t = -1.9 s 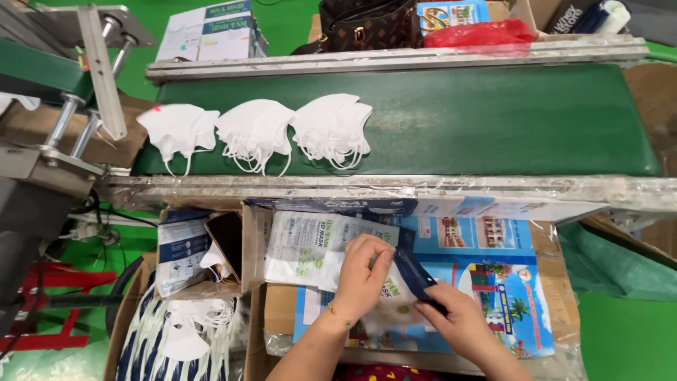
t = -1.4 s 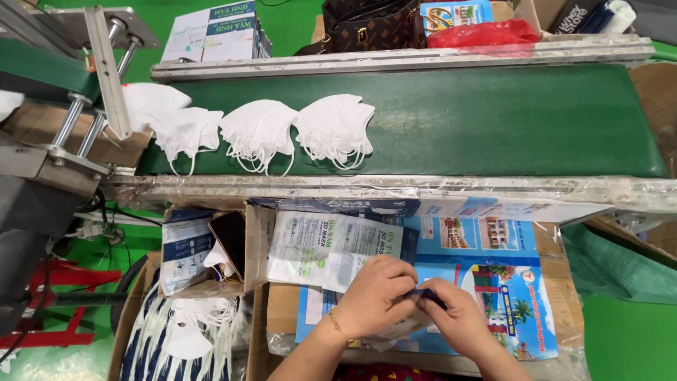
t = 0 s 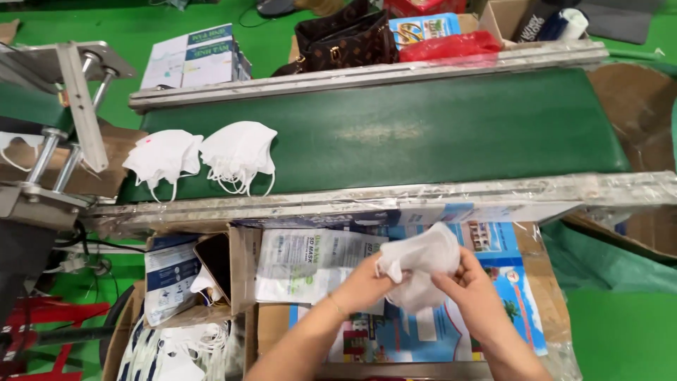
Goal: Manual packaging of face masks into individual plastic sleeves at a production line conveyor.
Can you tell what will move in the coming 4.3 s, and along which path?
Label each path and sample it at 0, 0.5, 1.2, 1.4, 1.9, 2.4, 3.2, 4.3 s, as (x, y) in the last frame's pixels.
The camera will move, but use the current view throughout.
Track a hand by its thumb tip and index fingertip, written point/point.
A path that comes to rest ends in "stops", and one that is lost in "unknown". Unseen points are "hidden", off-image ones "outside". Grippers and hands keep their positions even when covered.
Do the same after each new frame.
white and navy plastic mask pouch: (336, 265) (336, 265) (330, 270) (329, 269) (366, 259) (364, 278) (382, 316) (390, 321)
stack of white face masks: (421, 265) (421, 296) (502, 295) (451, 266) (397, 300) (428, 291) hidden hidden
left hand: (405, 279)/(408, 256) (409, 306)/(427, 262) (386, 287)/(385, 263) (388, 290)/(386, 263) (392, 279)/(384, 279) (410, 300)/(399, 297) (393, 276)/(394, 276) (400, 293)/(395, 289)
right hand: (435, 275)/(439, 248) (420, 309)/(427, 277) (494, 285)/(482, 268) (460, 282)/(459, 262) (408, 307)/(411, 287) (424, 301)/(419, 296) (425, 323)/(410, 308) (419, 314)/(424, 312)

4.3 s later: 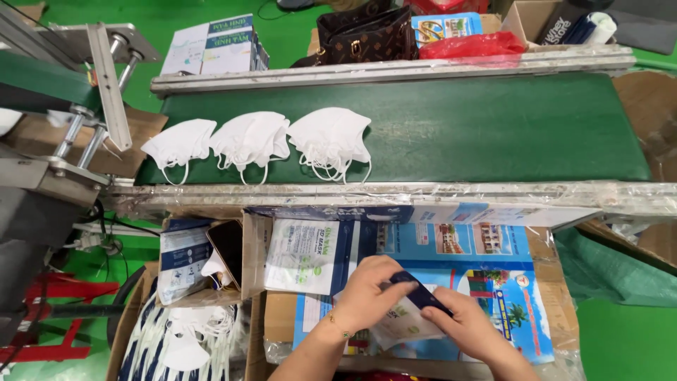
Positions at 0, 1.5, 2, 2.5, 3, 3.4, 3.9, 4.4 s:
white and navy plastic mask pouch: (404, 312) (595, 119) (595, 119) (595, 119) (595, 119) (595, 119) hidden hidden
white and navy plastic mask pouch: (315, 256) (315, 256) (315, 256) (314, 260) (345, 256) (368, 252) (357, 265) (394, 324)
stack of white face masks: (329, 138) (425, 281) (419, 298) (415, 283) (381, 300) (390, 299) (428, 282) hidden
left hand: (410, 287)/(406, 283) (408, 317)/(423, 262) (374, 286)/(390, 262) (333, 251)/(330, 247) (376, 288)/(371, 279) (393, 296)/(385, 285) (407, 296)/(397, 294) (409, 307)/(409, 301)
right hand: (427, 310)/(432, 308) (421, 299)/(430, 267) (427, 306)/(420, 288) (434, 296)/(428, 276) (396, 297)/(403, 276) (398, 301)/(399, 286) (419, 291)/(420, 283) (411, 331)/(407, 319)

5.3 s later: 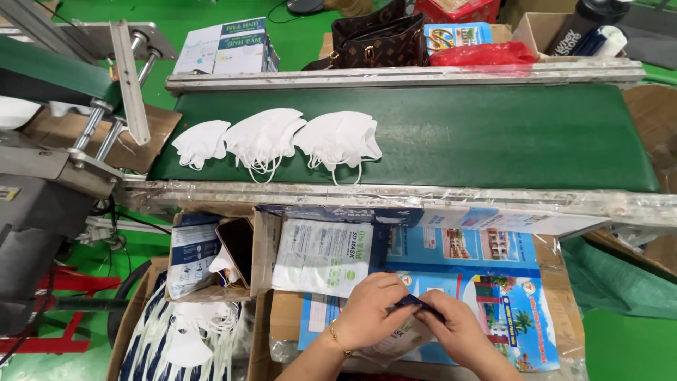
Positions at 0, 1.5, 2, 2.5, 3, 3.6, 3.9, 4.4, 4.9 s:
white and navy plastic mask pouch: (402, 326) (512, 144) stops
white and navy plastic mask pouch: (328, 257) (328, 257) (328, 257) (328, 257) (328, 257) (328, 257) (328, 257) (328, 257) (311, 255)
stack of white face masks: (337, 139) (389, 229) (403, 271) (402, 278) (416, 290) (426, 275) (420, 280) (413, 281) (411, 283)
left hand: (413, 311)/(400, 305) (372, 226)/(380, 215) (392, 292)/(400, 290) (396, 312)/(403, 257) (400, 301)/(419, 271) (366, 274)/(364, 255) (368, 264)/(365, 253) (376, 266)/(366, 261) (366, 261)/(360, 245)
right hand: (420, 315)/(418, 308) (425, 303)/(444, 260) (418, 276)/(445, 256) (410, 304)/(422, 268) (417, 302)/(412, 290) (450, 302)/(443, 273) (443, 308)/(430, 276) (437, 308)/(425, 282) (434, 311)/(421, 281)

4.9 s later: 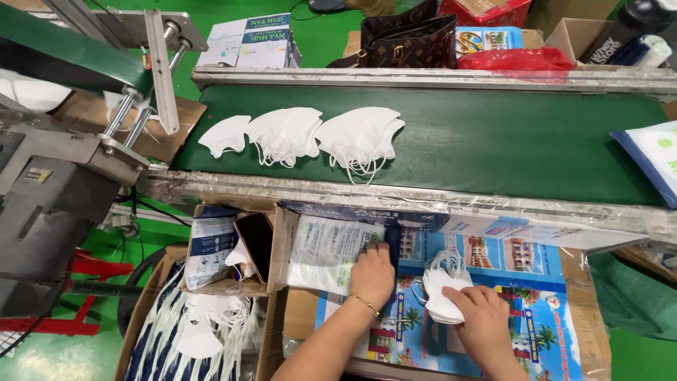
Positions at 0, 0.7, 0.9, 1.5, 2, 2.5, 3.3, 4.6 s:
white and navy plastic mask pouch: (341, 255) (382, 258) (383, 278) (410, 316) (407, 321) (411, 328) outside outside
stack of white face masks: (360, 135) (360, 135) (360, 135) (360, 135) (360, 135) (360, 135) (367, 118) (434, 290)
left hand: (388, 263)/(382, 247) (419, 289)/(403, 282) (428, 299)/(419, 296) (421, 287)/(421, 287) (420, 299)/(415, 292) (415, 301)/(414, 296) (358, 142)/(358, 119) (417, 311)/(430, 260)
right hand: (457, 319)/(445, 288) (437, 299)/(436, 290) (441, 292)/(440, 283) (437, 331)/(429, 323) (435, 320)/(431, 309) (435, 315)/(443, 317) (479, 296)/(470, 282) (424, 317)/(434, 273)

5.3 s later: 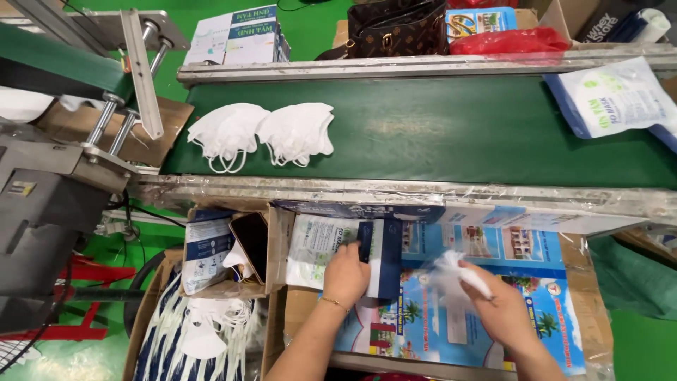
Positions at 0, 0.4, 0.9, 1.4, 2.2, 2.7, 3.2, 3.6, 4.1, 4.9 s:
white and navy plastic mask pouch: (338, 254) (339, 253) (383, 261) (406, 299) (396, 344) (435, 354) (486, 217) (575, 148) stops
stack of white face masks: (459, 277) (429, 306) (429, 292) (433, 291) hidden hidden hidden hidden hidden hidden
stack of white face masks: (297, 131) (297, 131) (297, 131) (297, 131) (297, 131) (297, 131) (297, 131) (349, 126) (436, 258) (438, 298)
left hand: (360, 260)/(358, 243) (365, 252)/(360, 254) (408, 292)/(399, 286) (405, 276)/(399, 254) (405, 300)/(406, 292) (405, 301)/(402, 294) (367, 216)/(358, 197) (368, 147)/(362, 107) (416, 278)/(420, 233) (426, 307)/(437, 263)
right hand: (463, 298)/(461, 272) (437, 311)/(432, 294) (428, 282)/(430, 275) (422, 304)/(418, 302) (421, 316)/(418, 292) (422, 312)/(427, 310) (501, 262)/(490, 259) (440, 295)/(442, 278) (439, 273)/(439, 248) (417, 306)/(437, 272)

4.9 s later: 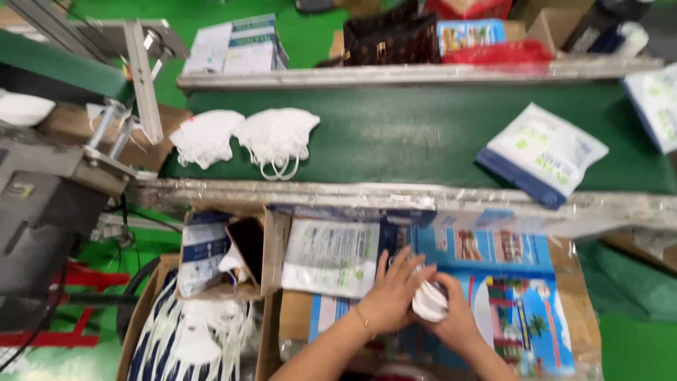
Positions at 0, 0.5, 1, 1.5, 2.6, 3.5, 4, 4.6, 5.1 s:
white and navy plastic mask pouch: (334, 257) (334, 257) (334, 257) (327, 253) (327, 261) (353, 261) (377, 306) (380, 318) (403, 333)
stack of white face masks: (429, 298) (485, 324) (448, 287) (444, 289) (436, 292) (440, 281) (422, 305) hidden hidden
left hand: (422, 312)/(432, 268) (381, 264)/(382, 246) (368, 265)/(368, 261) (358, 266)/(360, 253) (358, 269)/(354, 256) (394, 297)/(390, 293) (399, 291)/(395, 283) (415, 306)/(409, 304) (410, 317)/(406, 308)
right hand: (413, 312)/(433, 278) (452, 306)/(443, 283) (462, 305)/(456, 277) (458, 307)/(452, 279) (456, 312)/(446, 280) (423, 280)/(429, 277) (410, 319)/(407, 297) (410, 327)/(404, 313) (421, 317)/(417, 301)

